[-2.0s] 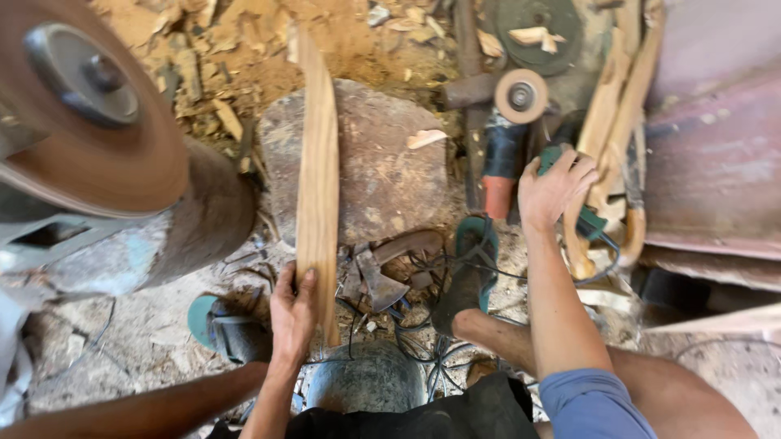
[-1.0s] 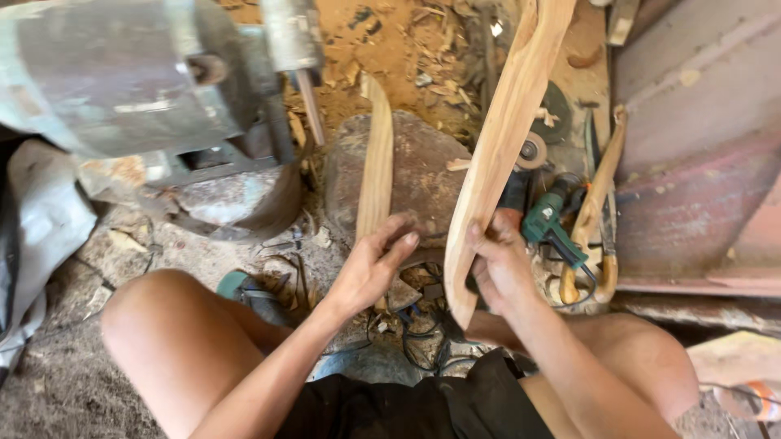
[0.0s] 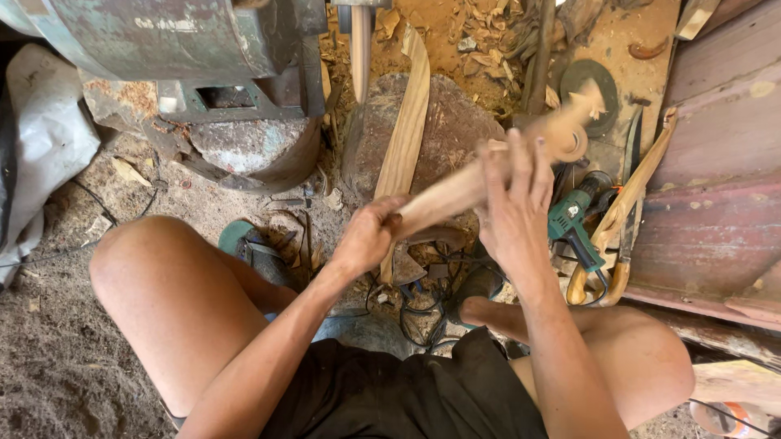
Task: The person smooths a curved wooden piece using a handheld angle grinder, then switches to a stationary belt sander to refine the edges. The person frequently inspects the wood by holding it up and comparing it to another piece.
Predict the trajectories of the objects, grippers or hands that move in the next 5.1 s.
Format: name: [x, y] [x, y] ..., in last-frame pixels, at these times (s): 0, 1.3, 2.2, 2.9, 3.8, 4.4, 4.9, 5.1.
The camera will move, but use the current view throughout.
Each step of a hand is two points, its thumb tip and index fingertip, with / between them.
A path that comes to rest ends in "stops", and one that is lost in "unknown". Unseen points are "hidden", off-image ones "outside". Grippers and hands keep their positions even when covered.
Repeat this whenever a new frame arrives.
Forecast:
flat curved wooden piece with striped grain: [403, 149] [424, 167] [401, 166] [397, 163] [396, 169] [394, 165] stops
carved curved wooden piece with groove: [482, 177] [457, 181] [424, 157] [452, 143] [446, 157] [485, 134] [401, 163] [402, 164]
left hand: [390, 221]/[409, 199] [406, 217]/[412, 202] [396, 208]/[422, 208] [388, 211]/[402, 207] [380, 193]/[410, 208] [378, 200]/[412, 205] [388, 198]/[410, 201] [391, 194]/[408, 196]
right hand: [482, 205]/[486, 150] [464, 198]/[449, 199] [418, 203]/[437, 191] [453, 179]/[456, 165] [450, 178]/[451, 171] [486, 162]/[480, 148] [408, 197]/[412, 172] [410, 195]/[413, 172]

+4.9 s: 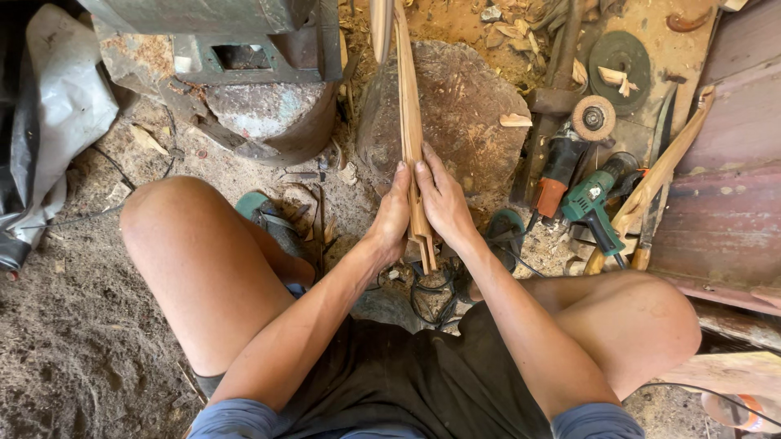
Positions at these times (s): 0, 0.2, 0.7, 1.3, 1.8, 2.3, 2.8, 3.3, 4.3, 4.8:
flat curved wooden piece with striped grain: [406, 132] [407, 132] [451, 100] [503, 105] [523, 88] [528, 91] [496, 89] [458, 107] [479, 82] [462, 93]
carved curved wooden piece with groove: [415, 132] [415, 132] hidden hidden hidden hidden [552, 87] [538, 110] [528, 86] [533, 100]
left hand: [400, 167]/[422, 173] [404, 162]/[420, 168] [454, 206]/[419, 169] [449, 198]/[445, 179] [453, 201]/[439, 184] [447, 190]/[440, 173] [435, 189]/[442, 187] [427, 182]/[437, 178] [426, 173]/[435, 152] [413, 149]/[459, 165]
right hand: [420, 166]/[425, 143] [422, 164]/[426, 143] [460, 151]/[444, 138] [487, 138]/[466, 130] [495, 135]/[481, 123] [511, 132]/[492, 121] [545, 122]/[508, 114] [550, 113]/[525, 107] [516, 137]/[498, 113] [554, 112]/[493, 113]

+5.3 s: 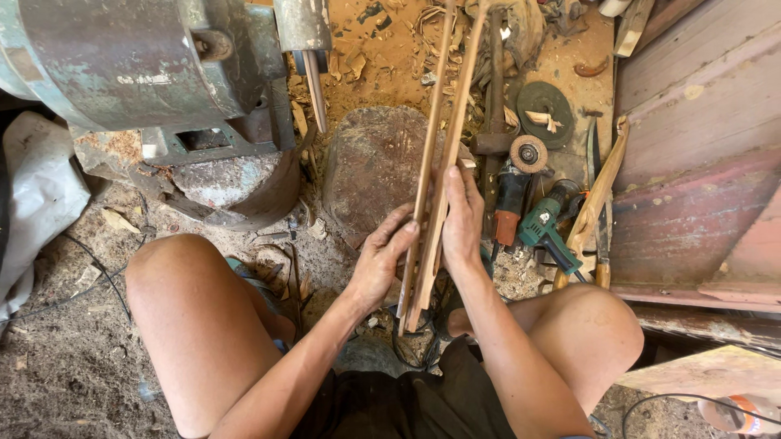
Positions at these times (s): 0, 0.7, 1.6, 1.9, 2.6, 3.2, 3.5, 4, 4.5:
flat curved wooden piece with striped grain: [428, 159] [432, 182] [431, 186] [429, 185] [453, 180] [426, 207] [427, 203] [432, 198] [425, 193]
carved curved wooden piece with groove: [449, 152] [439, 182] [438, 187] [437, 186] [442, 173] [416, 207] [417, 203] hidden hidden
left hand: [416, 229]/[417, 208] [429, 235]/[422, 207] [419, 228]/[423, 208] [422, 229]/[424, 208] [418, 239]/[420, 210] [405, 211]/[418, 199] [404, 217]/[419, 205] [397, 217]/[437, 233] [416, 233]/[418, 220]
right hand: [455, 173]/[441, 159] [454, 178]/[434, 163] [454, 181]/[430, 170] [453, 182]/[428, 171] [435, 186]/[445, 169] [457, 166]/[416, 171] [445, 174]/[434, 176] [437, 180]/[440, 166] [443, 175]/[440, 169]

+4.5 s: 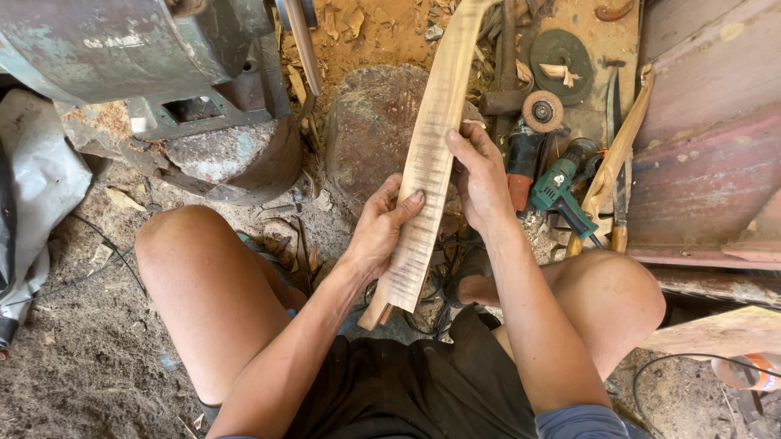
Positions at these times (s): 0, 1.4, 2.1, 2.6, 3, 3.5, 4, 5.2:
flat curved wooden piece with striped grain: [430, 156] [418, 185] [398, 173] [416, 163] [419, 159] [413, 153] [417, 160] [388, 143]
carved curved wooden piece with groove: hidden [434, 189] [449, 149] [441, 134] [435, 124] stops
left hand: [422, 199]/[424, 186] [405, 182]/[436, 185] [390, 195]/[402, 186] [393, 205]/[395, 189] [392, 212]/[395, 194] [231, 122]/[238, 143] [226, 109]/[214, 146] [402, 243]/[351, 193]
right hand: [449, 135]/[445, 130] [433, 140]/[425, 149] [449, 142]/[453, 134] [456, 111]/[428, 105] [453, 109]/[421, 98] [449, 98]/[411, 96] [457, 100]/[419, 93] [415, 73]/[388, 70]

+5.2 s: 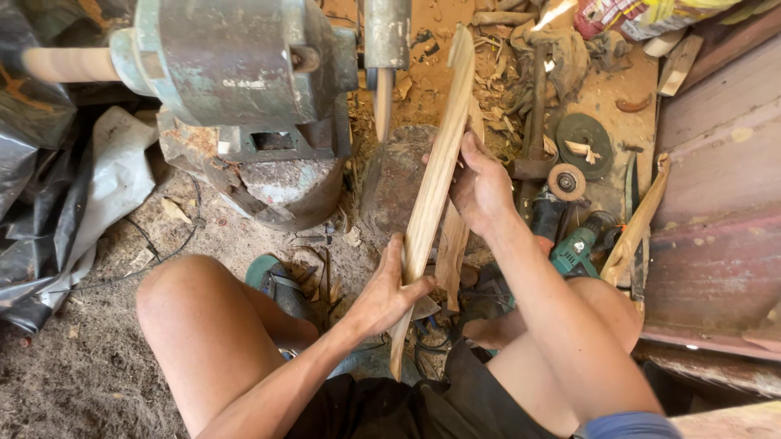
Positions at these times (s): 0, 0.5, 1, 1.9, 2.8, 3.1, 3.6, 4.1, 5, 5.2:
flat curved wooden piece with striped grain: [436, 189] [403, 205] [400, 209] [402, 240] [403, 209] [400, 188] [402, 225] [405, 266] [412, 223] [397, 185]
left hand: [437, 281]/[392, 229] [423, 244]/[383, 221] [423, 226]/[381, 214] [424, 289]/[384, 266] [421, 205]/[384, 190] [419, 191]/[387, 181] [421, 234]/[386, 221] [440, 298]/[399, 266] [400, 231]/[409, 216] [388, 201]/[401, 189]
right hand: [470, 135]/[445, 128] [413, 116]/[408, 95] [402, 111]/[399, 96] [414, 159]/[402, 142] [404, 109]/[393, 100] [401, 103]/[386, 105] [403, 122]/[394, 109] [409, 172]/[399, 156] [424, 157]/[403, 154] [406, 136]/[394, 135]

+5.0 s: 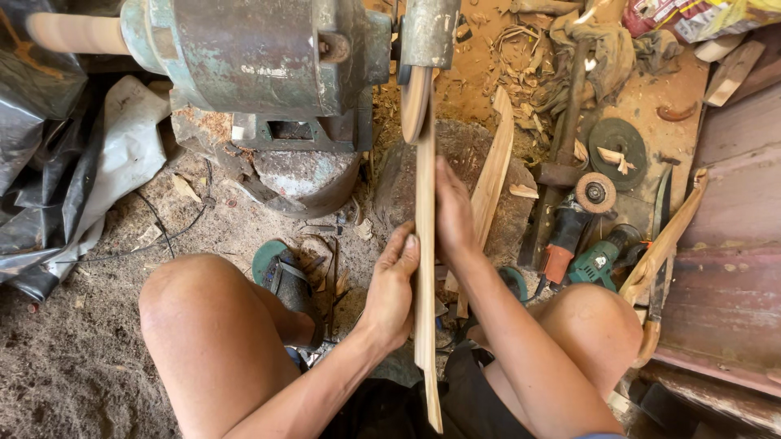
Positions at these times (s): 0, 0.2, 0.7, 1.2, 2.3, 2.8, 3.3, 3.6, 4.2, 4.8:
flat curved wooden piece with striped grain: [426, 232] [413, 189] [410, 141] [410, 146] [418, 15] [417, 18] [415, 12] [413, 3] [415, 135] [407, 105]
left hand: [414, 242]/[423, 225] [403, 209]/[417, 196] [398, 210]/[409, 205] [397, 183]/[409, 175] [358, 142]/[410, 143] [353, 143]/[413, 142] [345, 155]/[413, 155] [348, 142]/[411, 142] [356, 133]/[420, 126] [405, 195]/[419, 192]
right hand: [445, 163]/[422, 155] [428, 138]/[414, 133] [425, 80]/[412, 80] [397, 65]/[396, 51] [421, 51]/[425, 29] [422, 64]/[426, 47] [413, 70]/[416, 52] [418, 52]/[419, 39] [415, 28]/[405, 32] [417, 78]/[406, 70]

